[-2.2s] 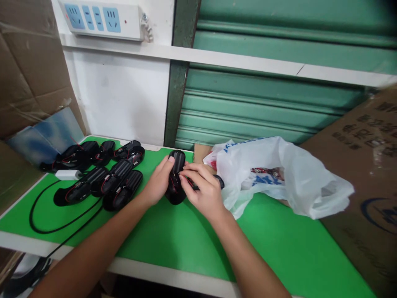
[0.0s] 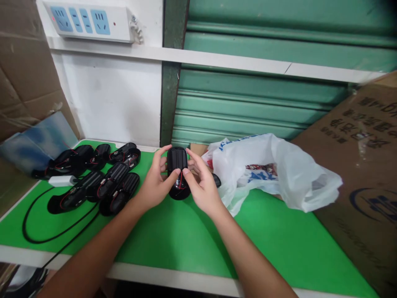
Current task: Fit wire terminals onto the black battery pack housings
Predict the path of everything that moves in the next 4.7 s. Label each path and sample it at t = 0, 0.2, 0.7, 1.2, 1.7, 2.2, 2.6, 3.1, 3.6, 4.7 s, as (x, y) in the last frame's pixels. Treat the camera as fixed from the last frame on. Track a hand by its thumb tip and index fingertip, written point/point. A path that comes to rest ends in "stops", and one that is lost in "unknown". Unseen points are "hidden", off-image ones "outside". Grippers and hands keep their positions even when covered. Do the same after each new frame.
black battery pack housing with red wires: (178, 172) (178, 172) (177, 173) (178, 173) (177, 172) (177, 172) (177, 172) (176, 171) (178, 171) (170, 183)
left hand: (182, 168)/(171, 147) (183, 169)/(172, 148) (183, 169)/(171, 149) (182, 169)/(172, 150) (182, 169)/(171, 150) (180, 170)/(171, 150) (179, 170)/(171, 150) (179, 171)/(171, 150) (175, 161)/(170, 146) (168, 158)/(179, 160)
right hand: (184, 168)/(184, 150) (184, 168)/(183, 151) (184, 169)/(182, 151) (183, 169)/(182, 151) (183, 169)/(182, 151) (184, 169)/(182, 151) (184, 170)/(182, 151) (183, 170)/(182, 150) (183, 169)/(184, 153) (178, 180)/(172, 182)

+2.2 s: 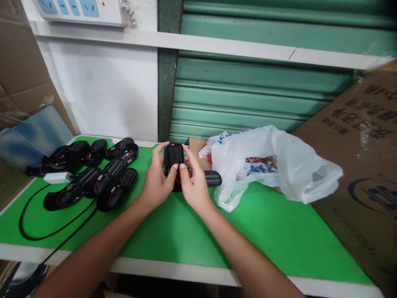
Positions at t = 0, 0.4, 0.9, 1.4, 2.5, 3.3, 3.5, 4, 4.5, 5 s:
black battery pack housing with red wires: (175, 166) (175, 166) (174, 166) (176, 166) (168, 178) (168, 174) (167, 172) (176, 165) stops
left hand: (178, 164)/(169, 144) (177, 165)/(168, 144) (177, 165)/(168, 144) (172, 155)/(167, 140) (166, 152)/(177, 154) (162, 148)/(174, 149) (159, 145)/(173, 145) (177, 161)/(169, 144) (179, 164)/(170, 147) (178, 164)/(169, 150)
right hand: (182, 164)/(180, 145) (182, 164)/(180, 145) (181, 164)/(180, 144) (181, 164)/(182, 148) (175, 174)/(170, 176) (175, 171)/(172, 167) (174, 169)/(178, 159) (180, 163)/(179, 163) (182, 164)/(178, 159) (181, 164)/(176, 158)

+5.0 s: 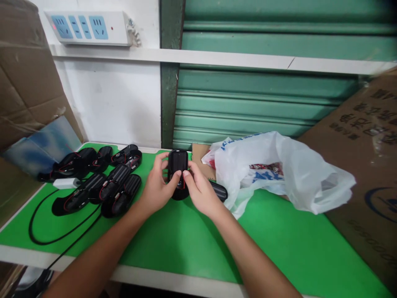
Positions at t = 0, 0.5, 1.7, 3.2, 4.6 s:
left hand: (181, 171)/(172, 156) (180, 173)/(172, 156) (182, 172)/(182, 159) (182, 171)/(177, 156) (177, 169)/(172, 156)
right hand: (184, 171)/(179, 165) (184, 171)/(178, 164) (190, 167)/(187, 165) (184, 171)/(183, 170) (185, 168)/(187, 166)

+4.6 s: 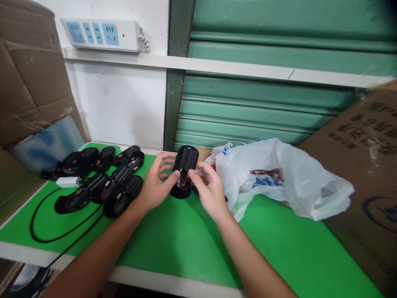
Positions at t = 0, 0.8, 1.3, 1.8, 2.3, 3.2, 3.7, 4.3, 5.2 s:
black battery pack housing with red wires: (184, 171) (185, 171) (192, 165) (191, 166) (195, 165) (195, 165) (194, 165) (189, 168) (187, 166)
left hand: (180, 171)/(176, 158) (182, 171)/(177, 158) (175, 164)/(173, 155) (177, 165)/(175, 156) (177, 166)/(174, 151) (177, 165)/(177, 152) (177, 166)/(176, 151) (173, 163)/(176, 157) (193, 187)/(185, 152)
right hand: (189, 170)/(190, 168) (189, 170)/(190, 169) (199, 165)/(201, 165) (197, 166)/(198, 165) (200, 164)/(202, 164) (200, 163)/(202, 163) (200, 164)/(200, 163) (195, 166)/(196, 166) (192, 169)/(195, 167)

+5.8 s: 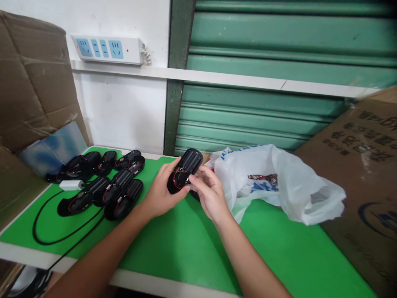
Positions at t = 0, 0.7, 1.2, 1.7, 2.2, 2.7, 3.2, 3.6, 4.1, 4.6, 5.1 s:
black battery pack housing with red wires: (185, 171) (183, 172) (110, 140) (104, 160) (89, 182) (92, 181) (99, 183) stops
black battery pack housing with red wires: (205, 199) (205, 199) (205, 199) (205, 199) (205, 199) (205, 199) (205, 199) (205, 199) (204, 197) (201, 186) (200, 198)
left hand: (189, 186)/(182, 157) (190, 188)/(184, 162) (119, 153)/(106, 135) (112, 163)/(103, 154) (96, 191)/(91, 178) (94, 186)/(90, 171) (180, 192)/(189, 186) (199, 196)/(196, 173) (197, 208)/(192, 189) (198, 205)/(186, 184) (185, 179)/(195, 191)
right hand: (189, 176)/(192, 171) (185, 181)/(187, 173) (201, 172)/(203, 159) (198, 173)/(202, 158) (196, 174)/(198, 160) (200, 172)/(201, 159) (208, 165)/(213, 156) (207, 175)/(201, 168) (207, 176)/(200, 175) (203, 166)/(202, 174) (197, 170)/(196, 169)

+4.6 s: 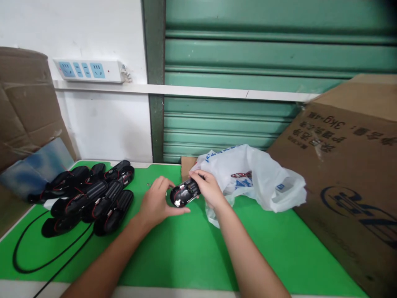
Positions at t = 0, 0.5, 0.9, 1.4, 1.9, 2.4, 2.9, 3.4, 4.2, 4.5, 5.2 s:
black battery pack housing with red wires: (187, 191) (186, 203) (175, 201) (159, 186) (160, 185) (160, 187) (163, 188) stops
left hand: (187, 210)/(174, 191) (173, 186)/(183, 196) (173, 181)/(186, 197) (153, 170)/(168, 174) (153, 171)/(167, 174) (155, 173)/(168, 178) unknown
right hand: (188, 172)/(189, 179) (182, 176)/(183, 175) (179, 176)/(181, 167) (173, 185)/(170, 186) (175, 185)/(171, 180) (170, 203)/(168, 210) (170, 187)/(171, 188) (173, 185)/(173, 182) (172, 190)/(170, 186) (168, 191)/(169, 186) (170, 189)/(165, 186)

